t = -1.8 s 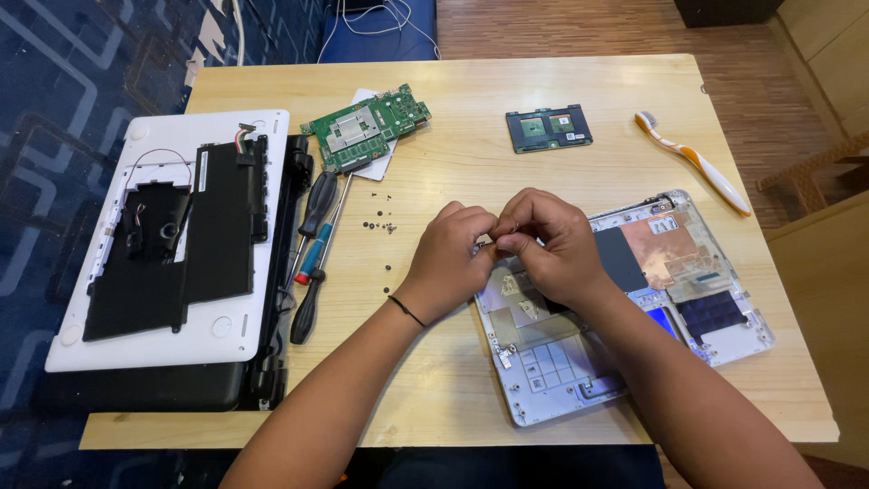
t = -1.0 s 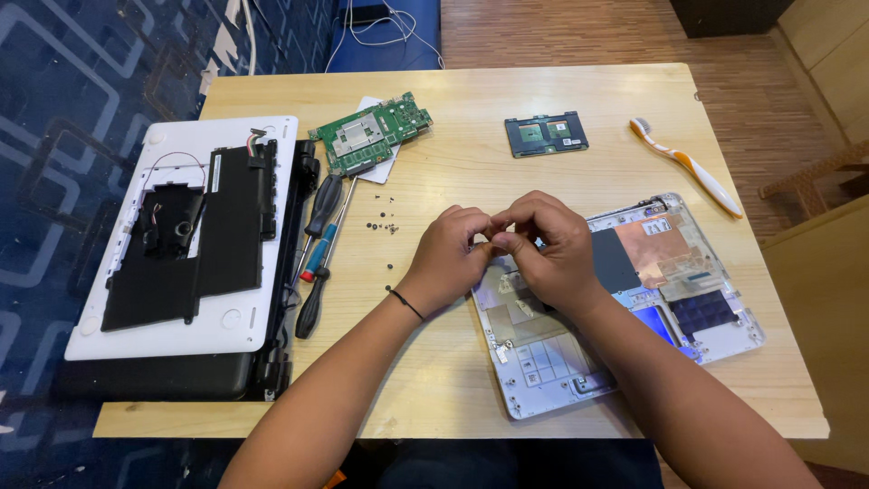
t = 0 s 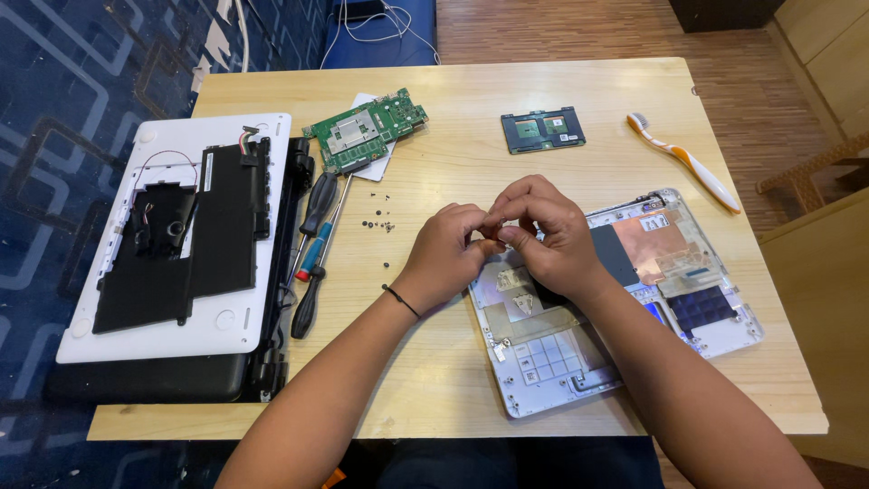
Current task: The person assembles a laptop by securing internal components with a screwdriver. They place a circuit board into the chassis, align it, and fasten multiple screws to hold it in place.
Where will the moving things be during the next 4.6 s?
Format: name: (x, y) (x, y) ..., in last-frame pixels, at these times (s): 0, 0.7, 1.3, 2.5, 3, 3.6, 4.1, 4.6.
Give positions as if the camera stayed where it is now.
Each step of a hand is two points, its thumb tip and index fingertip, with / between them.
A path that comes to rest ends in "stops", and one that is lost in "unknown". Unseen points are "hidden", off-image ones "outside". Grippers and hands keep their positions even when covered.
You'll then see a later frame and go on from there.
small red screwdriver: (492, 234) (495, 233) (489, 223) (457, 206) (471, 226) (485, 224) (501, 227) (543, 224)
black touchpad circuit board: (543, 130) (543, 130) (543, 130) (541, 135) (685, 221) (651, 313) (596, 350) (603, 351)
silver laptop chassis: (618, 297) (618, 297) (618, 297) (618, 297) (618, 297) (588, 308) stops
left hand: (501, 244)/(495, 241) (499, 245)/(500, 242) (502, 239)/(496, 233) (472, 219)/(458, 219) (467, 219)/(456, 226) (461, 218)/(464, 219) (462, 219)/(465, 211) (552, 327)/(553, 303)
right hand: (494, 226)/(489, 223) (495, 224)/(511, 235) (529, 197)/(521, 190) (543, 159)/(550, 113) (700, 221)/(712, 220) (674, 305)/(660, 282) (601, 325)/(591, 313) (637, 395)/(627, 311)

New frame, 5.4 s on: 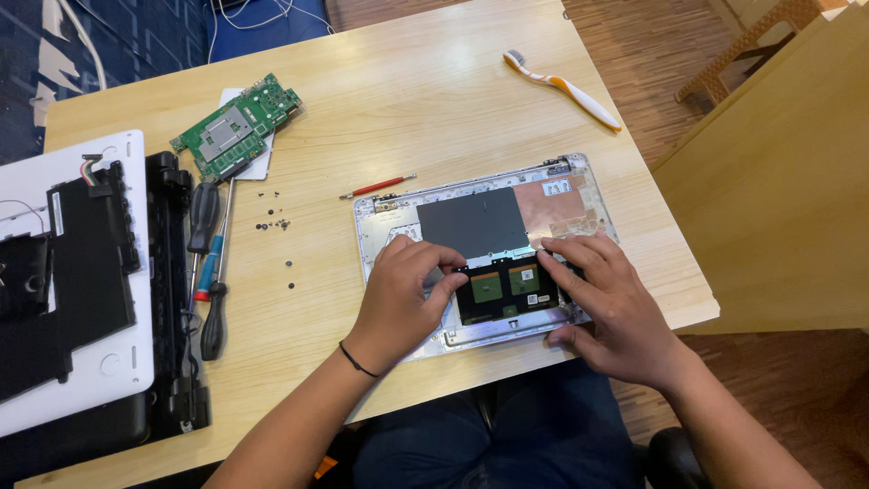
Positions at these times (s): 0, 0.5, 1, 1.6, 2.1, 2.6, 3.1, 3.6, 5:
small red screwdriver: (379, 186) (379, 186) (379, 186) (379, 186) (379, 186) (379, 186) (379, 186) (379, 186) (317, 191)
black touchpad circuit board: (506, 289) (504, 289) (500, 282) (478, 263) (455, 226) (452, 228) (449, 228) (453, 227) (473, 263)
silver laptop chassis: (489, 254) (489, 254) (489, 254) (457, 232) (441, 200) (438, 199) (438, 199) (440, 194) (459, 231)
left hand: (461, 275)/(464, 265) (459, 281)/(461, 268) (457, 271)/(454, 257) (434, 256)/(431, 242) (416, 250)/(414, 213) (439, 294)/(425, 211) (436, 289)/(426, 192) (428, 281)/(425, 195) (307, 203)/(310, 177)
right hand: (538, 340)/(538, 256) (539, 338)/(534, 260) (538, 328)/(523, 248) (523, 302)/(497, 235) (498, 266)/(476, 203) (483, 268)/(471, 201) (480, 270)/(468, 193) (483, 262)/(477, 195) (368, 179)/(368, 169)

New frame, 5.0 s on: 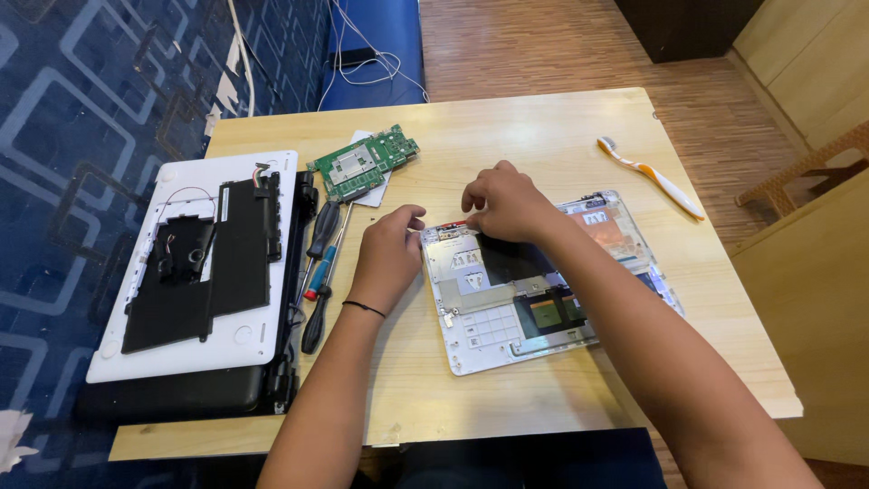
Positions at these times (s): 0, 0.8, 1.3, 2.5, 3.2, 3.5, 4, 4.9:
small red screwdriver: (458, 223) (452, 199) (529, 189) (591, 185) (607, 183) (607, 184) (604, 186) (601, 193)
left hand: (414, 234)/(422, 212) (366, 243)/(373, 239) (376, 247)/(378, 246) (380, 234)/(383, 237) (384, 235)/(392, 242) (383, 235)/(390, 238) (391, 233)/(395, 240) (391, 234)/(391, 239)
right hand: (468, 222)/(470, 214) (465, 203)/(471, 199) (547, 192)/(541, 185) (604, 194)/(607, 185) (616, 177)/(618, 174) (613, 177)/(617, 176) (607, 180)/(614, 179) (601, 184)/(615, 186)

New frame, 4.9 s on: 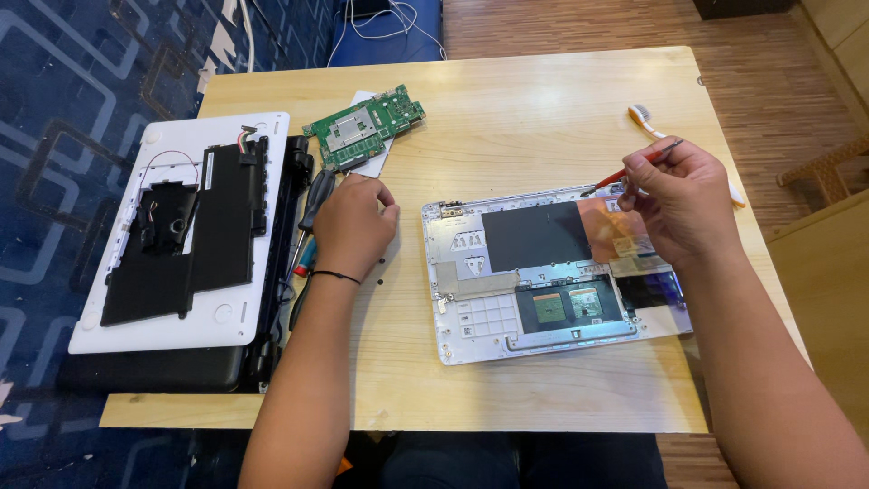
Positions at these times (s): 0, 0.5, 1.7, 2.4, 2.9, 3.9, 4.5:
small red screwdriver: (623, 174) (617, 176) (610, 182) (581, 225) (565, 237) (547, 257) (535, 270)
left hand: (388, 208)/(388, 213) (387, 209)/(388, 209) (422, 202)/(415, 200) (509, 262)/(518, 254) (511, 267)/(523, 237) (506, 268)/(516, 237) (530, 287)/(527, 236)
right hand: (626, 161)/(642, 165) (619, 163)/(637, 169) (613, 155)/(617, 166) (567, 234)/(574, 221) (541, 247)/(545, 245) (523, 270)/(535, 262) (513, 289)/(536, 276)

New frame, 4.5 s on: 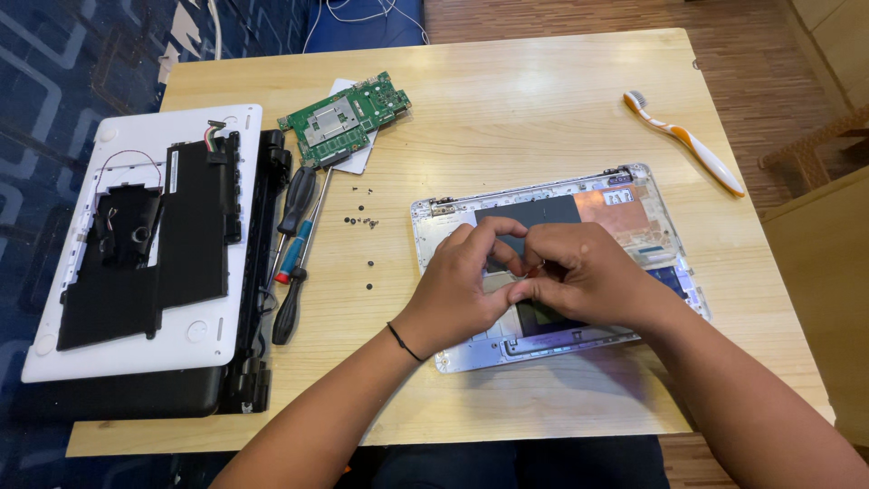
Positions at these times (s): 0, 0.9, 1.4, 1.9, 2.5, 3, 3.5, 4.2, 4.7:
small red screwdriver: (534, 272) (538, 269) (543, 273) (532, 271) (528, 273) (532, 279) (556, 241) (553, 240) (566, 249)
left hand: (529, 290)/(524, 236) (534, 288)/(533, 224) (479, 245)/(492, 219) (537, 289)/(525, 276) (532, 286)/(513, 279) (489, 241)/(495, 231) (361, 196)/(358, 193) (366, 199)/(369, 197) (502, 241)/(503, 237)
right hand: (510, 293)/(534, 278) (520, 282)/(536, 280) (517, 286)/(540, 285) (511, 291)/(545, 280) (516, 277)/(535, 282) (509, 287)/(530, 291) (560, 229)/(571, 217) (542, 231)/(554, 222) (586, 264)/(606, 259)

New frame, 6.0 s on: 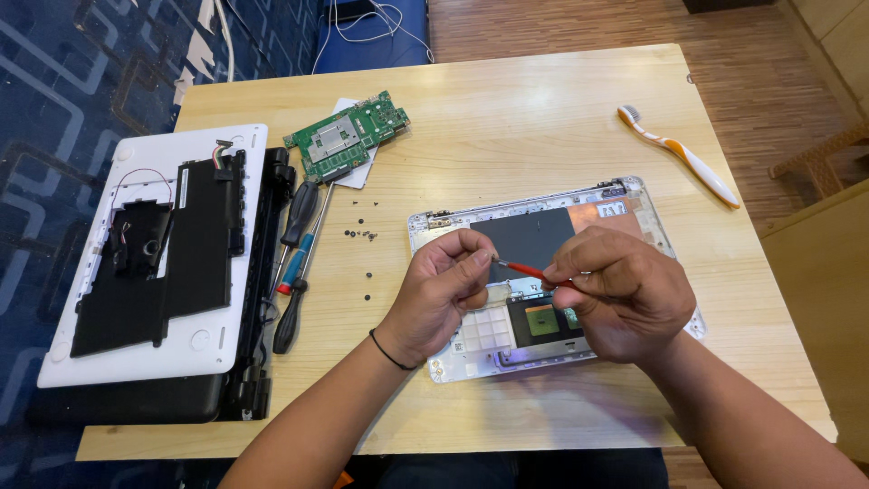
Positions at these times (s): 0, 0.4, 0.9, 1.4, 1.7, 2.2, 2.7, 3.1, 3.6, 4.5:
small red screwdriver: (542, 276) (544, 274) (550, 272) (555, 268) (572, 272) (565, 267) (547, 265) (537, 264) stops
left hand: (487, 255)/(495, 253) (488, 257)/(495, 254) (492, 258)/(495, 256) (499, 261)/(499, 259) (496, 270)/(501, 255) (479, 261)/(488, 252) (506, 255)/(514, 239) (544, 277)/(530, 269) (544, 274)/(529, 268) (540, 284)/(533, 271)
right hand: (547, 298)/(570, 293) (557, 294)/(579, 290) (565, 285)/(588, 283) (565, 273)/(590, 268) (558, 267)/(588, 265) (542, 262)/(570, 259) (531, 258)/(560, 257) (514, 274)/(536, 260) (524, 265)/(541, 262) (527, 268)/(539, 265)

